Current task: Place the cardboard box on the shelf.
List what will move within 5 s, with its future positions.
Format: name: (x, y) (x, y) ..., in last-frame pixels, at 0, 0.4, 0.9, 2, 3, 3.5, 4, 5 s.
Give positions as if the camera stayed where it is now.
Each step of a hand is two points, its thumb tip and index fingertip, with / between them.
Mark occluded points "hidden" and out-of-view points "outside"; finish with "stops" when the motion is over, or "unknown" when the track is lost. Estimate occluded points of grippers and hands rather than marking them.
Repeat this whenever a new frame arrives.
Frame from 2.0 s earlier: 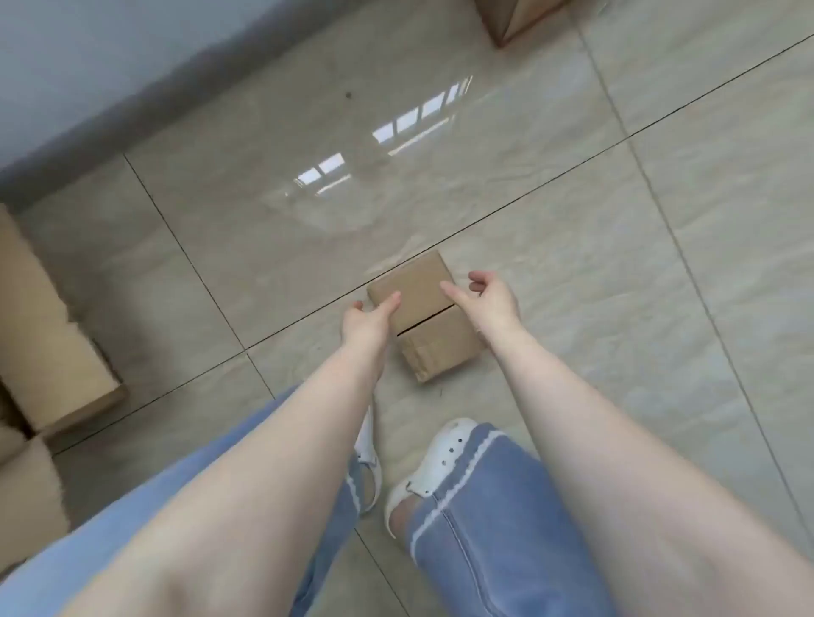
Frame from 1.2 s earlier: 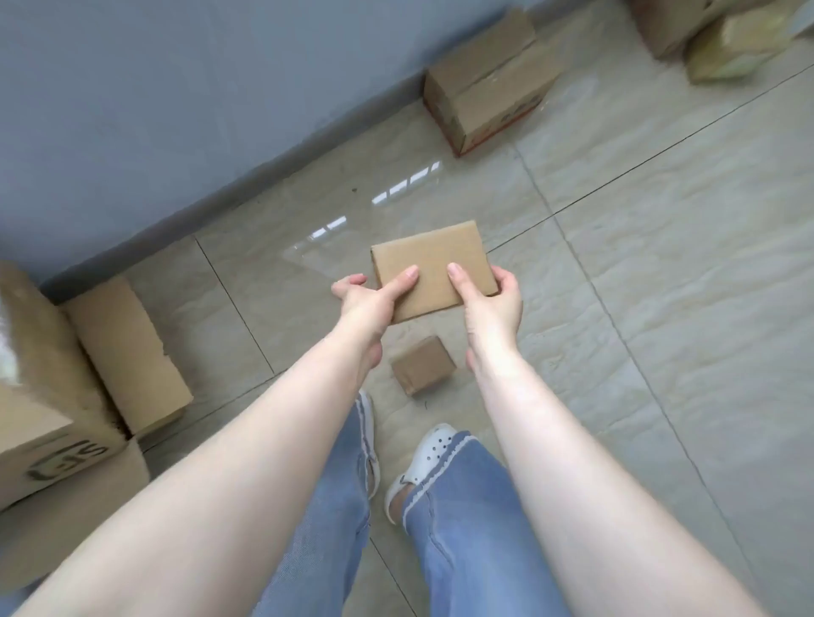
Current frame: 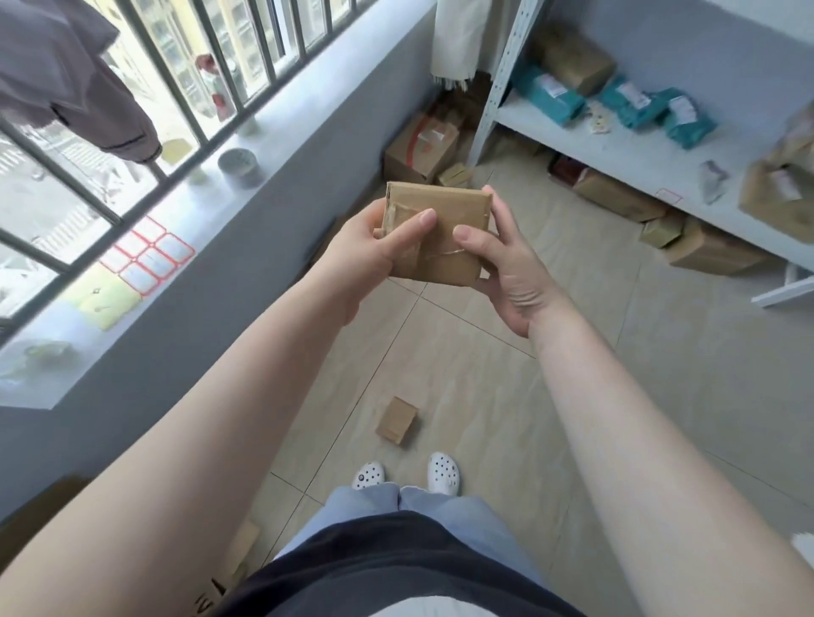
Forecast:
small cardboard box with EMS label: (436, 234) (429, 214) (437, 205) (419, 206) (406, 202) (436, 200) (469, 220) (716, 235)
left hand: (437, 214)/(428, 208) (419, 201)/(395, 197) (432, 152)/(428, 194) (439, 199)/(318, 162) (424, 209)/(400, 172) (448, 225)/(427, 165) (474, 230)/(462, 192) (723, 242)/(701, 226)
right hand: (446, 237)/(476, 191) (448, 201)/(430, 213) (434, 216)/(469, 168) (457, 198)/(482, 197) (434, 219)/(433, 223) (441, 210)/(437, 204) (473, 230)/(484, 215) (726, 240)/(719, 233)

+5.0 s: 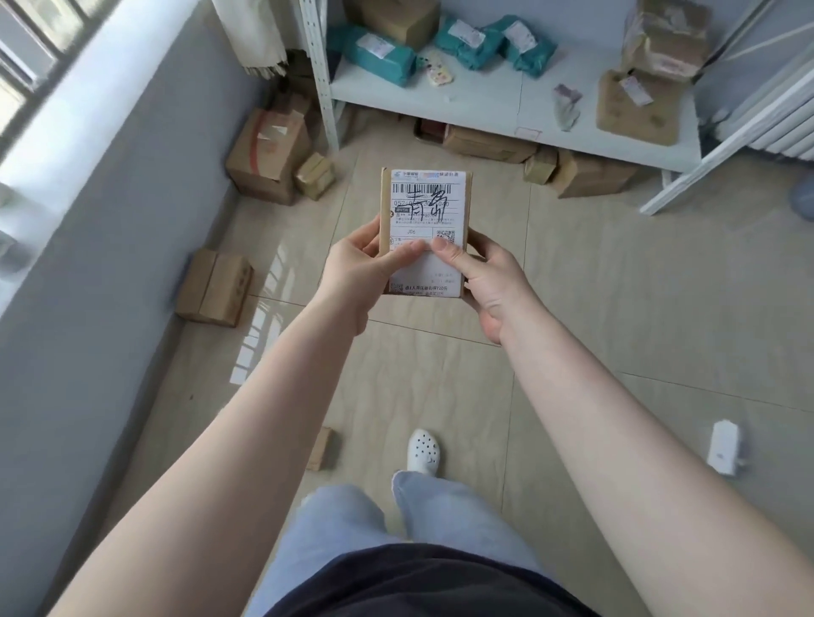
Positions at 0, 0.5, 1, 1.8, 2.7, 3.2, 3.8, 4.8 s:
small cardboard box with EMS label: (425, 233) (425, 118) outside outside outside outside outside outside
left hand: (426, 243)/(416, 223) (427, 124)/(416, 112) outside outside outside outside outside outside
right hand: (429, 240)/(435, 227) (429, 119)/(435, 119) outside/(445, 1) outside outside outside outside outside

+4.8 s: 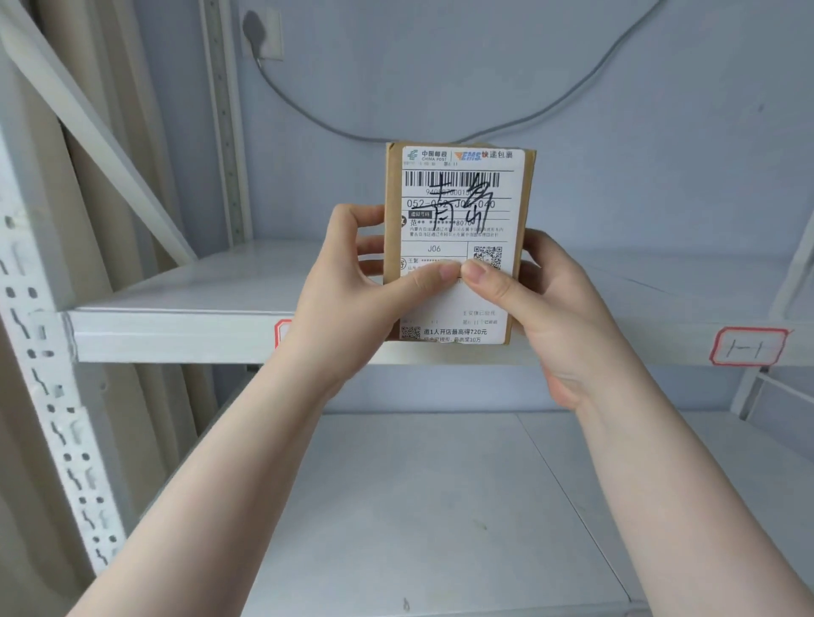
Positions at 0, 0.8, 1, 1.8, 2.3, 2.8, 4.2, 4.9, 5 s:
small cardboard box with EMS label: (458, 243) (435, 200) (430, 207) (418, 230) (425, 239) stops
left hand: (456, 266)/(400, 225) (441, 206)/(405, 199) (434, 205)/(408, 207) (421, 203)/(396, 219) (431, 232)/(404, 235) (425, 232)/(397, 231) (419, 235)/(401, 236) stops
right hand: (465, 266)/(481, 230) (441, 206)/(444, 204) (433, 207)/(432, 218) (423, 206)/(422, 228) (424, 226)/(423, 234) (420, 239)/(425, 240) (420, 238)/(427, 242) (420, 240)/(437, 244) (420, 238)/(440, 242)

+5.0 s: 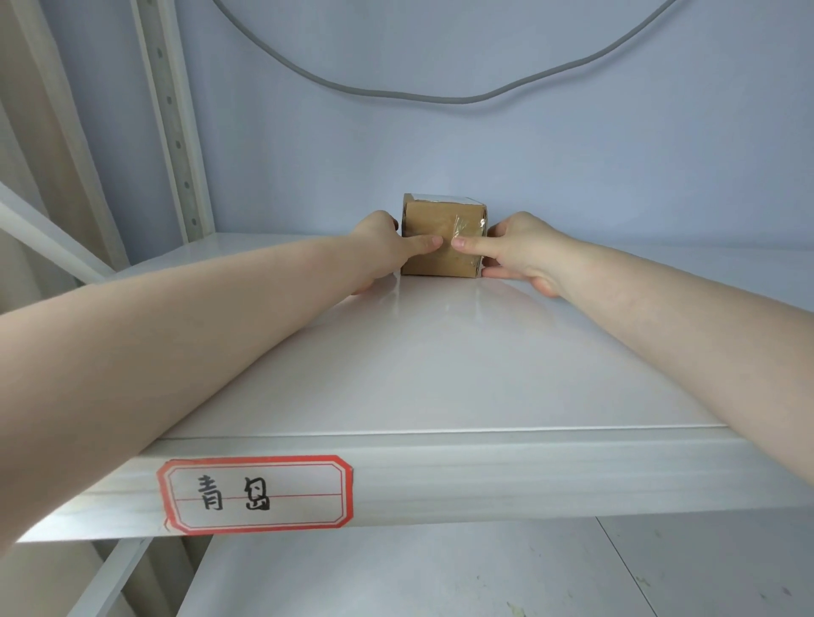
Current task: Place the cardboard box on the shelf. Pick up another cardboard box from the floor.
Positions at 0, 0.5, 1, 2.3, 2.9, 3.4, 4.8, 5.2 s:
left hand: (442, 232)/(404, 234) (451, 231)/(433, 230) (467, 541)/(463, 520) unknown
right hand: (444, 238)/(471, 240) (487, 241)/(482, 231) (553, 527)/(569, 529) unknown

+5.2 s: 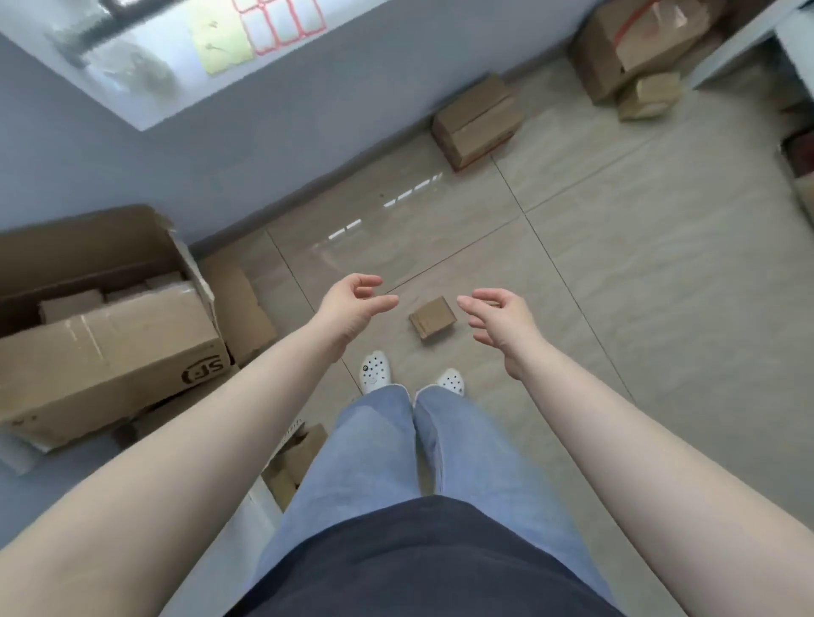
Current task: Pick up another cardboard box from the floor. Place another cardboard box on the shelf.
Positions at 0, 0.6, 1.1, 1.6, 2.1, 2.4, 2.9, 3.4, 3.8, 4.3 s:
small creased cardboard box with scribbled label: (431, 318) (431, 318) (436, 316) (462, 280) (524, 207) (557, 181) (578, 148) (636, 122) (676, 98) (634, 115)
left hand: (397, 297)/(383, 281) (438, 302)/(425, 291) (432, 317)/(419, 305) (456, 280)/(439, 272) (524, 200)/(484, 198) (573, 176)/(525, 125) (580, 155)/(570, 28) (662, 84)/(657, 74) (679, 136)/outside (721, 53)/(689, 6)
right hand: (457, 297)/(469, 293) (457, 310)/(472, 319) (438, 317)/(440, 332) (463, 282)/(469, 289) (535, 207)/(560, 210) (582, 173)/(581, 170) (613, 145)/(584, 149) (670, 111)/(663, 86) (793, 34)/(645, 97) (750, 39)/(717, 66)

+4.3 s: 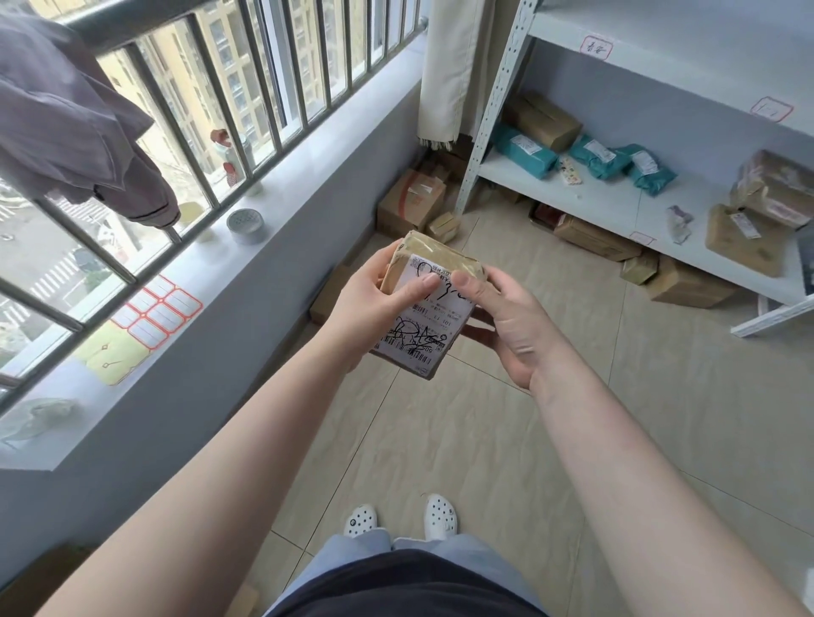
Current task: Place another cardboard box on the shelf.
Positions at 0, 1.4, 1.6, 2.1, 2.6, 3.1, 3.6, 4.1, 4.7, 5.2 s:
small creased cardboard box with scribbled label: (426, 305) (437, 251) (452, 227) (484, 235) (569, 219) (622, 156) (651, 94) (689, 44) outside outside
left hand: (440, 276)/(418, 253) (447, 263)/(388, 158) (443, 267)/(420, 193) (471, 263)/(452, 216) (564, 233)/(555, 214) (617, 168)/(605, 157) (646, 102)/(639, 97) (686, 53)/(679, 47) outside outside
right hand: (443, 276)/(445, 270) (448, 284)/(446, 270) (462, 267)/(455, 255) (487, 257)/(499, 236) (573, 232)/(570, 227) (625, 166)/(623, 163) (651, 101)/(649, 105) (690, 52)/(687, 54) outside outside

